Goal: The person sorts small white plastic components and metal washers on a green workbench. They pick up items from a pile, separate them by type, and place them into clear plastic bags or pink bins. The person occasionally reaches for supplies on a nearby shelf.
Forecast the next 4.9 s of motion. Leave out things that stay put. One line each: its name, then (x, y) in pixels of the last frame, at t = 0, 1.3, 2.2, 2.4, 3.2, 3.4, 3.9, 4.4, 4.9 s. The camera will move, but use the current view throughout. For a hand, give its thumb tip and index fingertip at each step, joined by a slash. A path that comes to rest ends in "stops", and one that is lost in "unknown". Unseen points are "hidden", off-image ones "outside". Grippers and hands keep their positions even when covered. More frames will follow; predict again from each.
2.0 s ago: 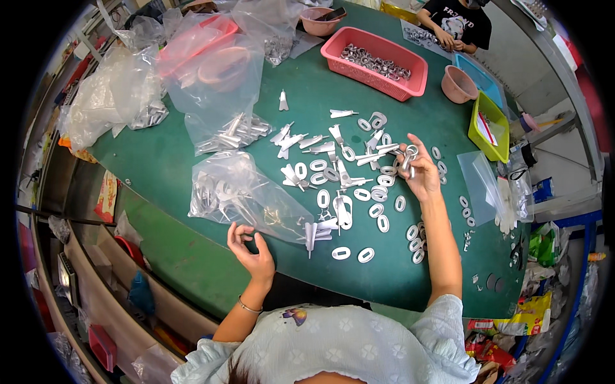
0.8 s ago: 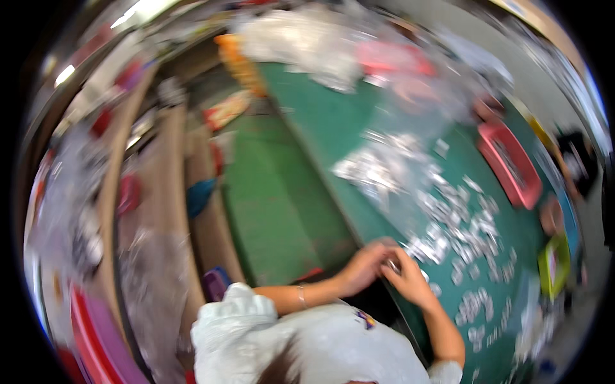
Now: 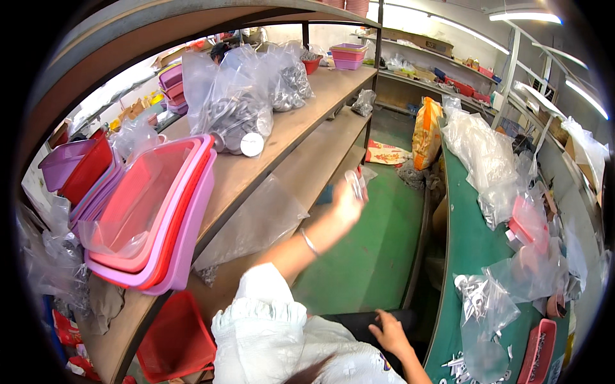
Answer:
left hand: (350, 174)/(356, 173) (257, 66)/(255, 69) (273, 97)/(277, 92) (268, 96)/(274, 88) (273, 96)/(269, 93) (267, 93)/(267, 92) (263, 96)/(270, 91) (267, 81)/(266, 83) (273, 92)/(268, 91)
right hand: (371, 328)/(378, 311) (365, 328)/(368, 322) (375, 332)/(377, 328) (371, 328)/(373, 325) (372, 318)/(375, 316) (369, 318)/(371, 316) (372, 316)/(374, 313) (371, 316)/(373, 313) (367, 320)/(367, 318)

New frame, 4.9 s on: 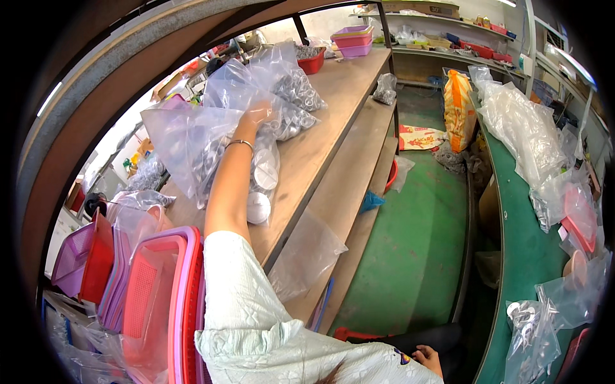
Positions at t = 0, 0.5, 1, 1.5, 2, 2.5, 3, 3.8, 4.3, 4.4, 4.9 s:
handful of metal rings: hidden hidden hidden hidden hidden hidden hidden (227, 87) (252, 78) (300, 71) (423, 109)
left hand: (277, 112)/(271, 110) (283, 122)/(279, 112) (286, 120)/(284, 115) (276, 130)/(274, 125) (276, 141)/(271, 136) (283, 141)/(276, 131) (277, 142)/(269, 136) (222, 75)/(226, 77) (245, 66)/(245, 70) (293, 57)/(294, 61) (428, 94)/(424, 96)

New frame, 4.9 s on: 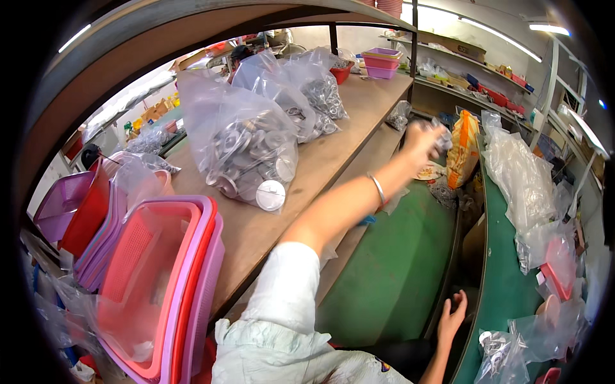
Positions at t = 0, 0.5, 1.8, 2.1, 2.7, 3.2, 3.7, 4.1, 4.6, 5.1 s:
handful of metal rings: (438, 140) (318, 63) (302, 63) (306, 61) hidden hidden hidden hidden hidden hidden
left hand: (446, 128)/(441, 129) (319, 53)/(311, 56) (307, 70)/(299, 61) (313, 52)/(312, 56) (315, 67)/(306, 67) (421, 54)/(415, 39) outside outside outside outside
right hand: (450, 301)/(461, 292) (469, 307)/(483, 301) (480, 311)/(482, 309) (480, 313)/(481, 310) (480, 314)/(481, 311) (458, 319)/(461, 315) outside outside outside outside

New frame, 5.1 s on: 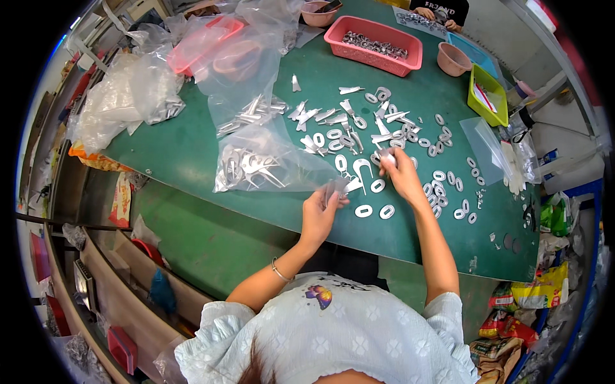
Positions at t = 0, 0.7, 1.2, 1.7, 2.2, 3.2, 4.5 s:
bunch of pointed silver parts: (334, 190) (328, 225) (342, 213) (371, 196) (373, 202) hidden hidden
left hand: (340, 197)/(339, 189) (337, 218)/(340, 214) (346, 210)/(344, 204) (366, 223)/(366, 188) (334, 206)/(325, 180) (287, 201)/(262, 171) (290, 209)/(272, 182)
right hand: (381, 161)/(382, 157) (345, 194)/(344, 183) (369, 203)/(356, 201) (375, 194)/(360, 187) (382, 183)/(374, 183) (268, 159)/(267, 160) (348, 116)/(361, 114)

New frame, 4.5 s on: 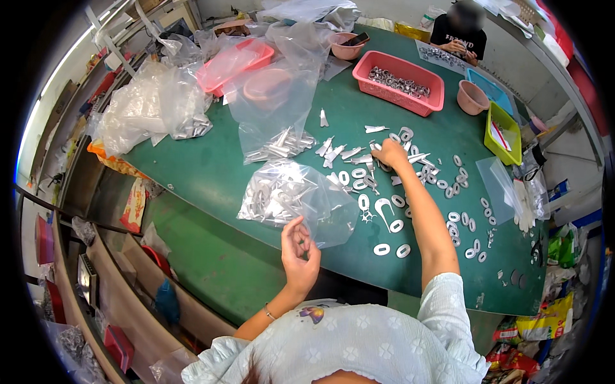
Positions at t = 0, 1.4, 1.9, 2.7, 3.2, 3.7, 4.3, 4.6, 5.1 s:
handful of tapered silver parts: (377, 150) (375, 157) (383, 132) (509, 259) (510, 267) (432, 194) (369, 158) (392, 162) (381, 167)
left hand: (315, 243)/(300, 216) (319, 241)/(308, 215) (321, 241)/(311, 216) (310, 233)/(300, 210) (308, 232)/(288, 208) (307, 236)/(285, 206) (315, 233)/(292, 204) (313, 235)/(293, 204) (312, 228)/(295, 204)
right hand: (372, 153)/(385, 152) (385, 160)/(383, 154) (375, 140)/(384, 141) (500, 253)/(501, 262) (504, 260)/(503, 267) (421, 197)/(429, 196) (363, 167)/(374, 162) (388, 159)/(393, 163) (374, 176)/(385, 169)

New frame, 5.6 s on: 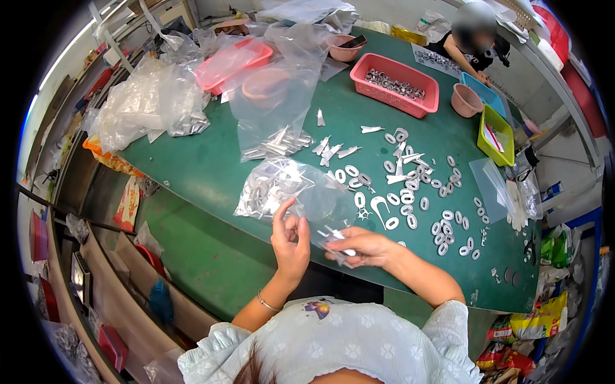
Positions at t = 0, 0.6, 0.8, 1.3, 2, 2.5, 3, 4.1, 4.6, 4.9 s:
small cluster of tapered silver parts: (328, 151) (328, 151) (328, 151) (328, 151) (326, 156) (324, 151) (363, 151) hidden hidden hidden
left hand: (305, 222)/(292, 200) (291, 228)/(276, 206) (296, 228)/(283, 206) (296, 231)/(289, 212) (297, 228)/(289, 209) (294, 229)/(285, 209) (298, 225)/(292, 206) (297, 226)/(289, 207) (300, 226)/(293, 206) (302, 227)/(298, 209)
right hand: (330, 244)/(328, 251) (367, 197)/(350, 198) (351, 152)/(350, 142) (352, 157)/(355, 153) (331, 166)/(328, 146) (332, 155)/(334, 146) (359, 150)/(360, 152) (357, 188)/(350, 178) (339, 185)/(343, 181) (343, 187)/(344, 182)

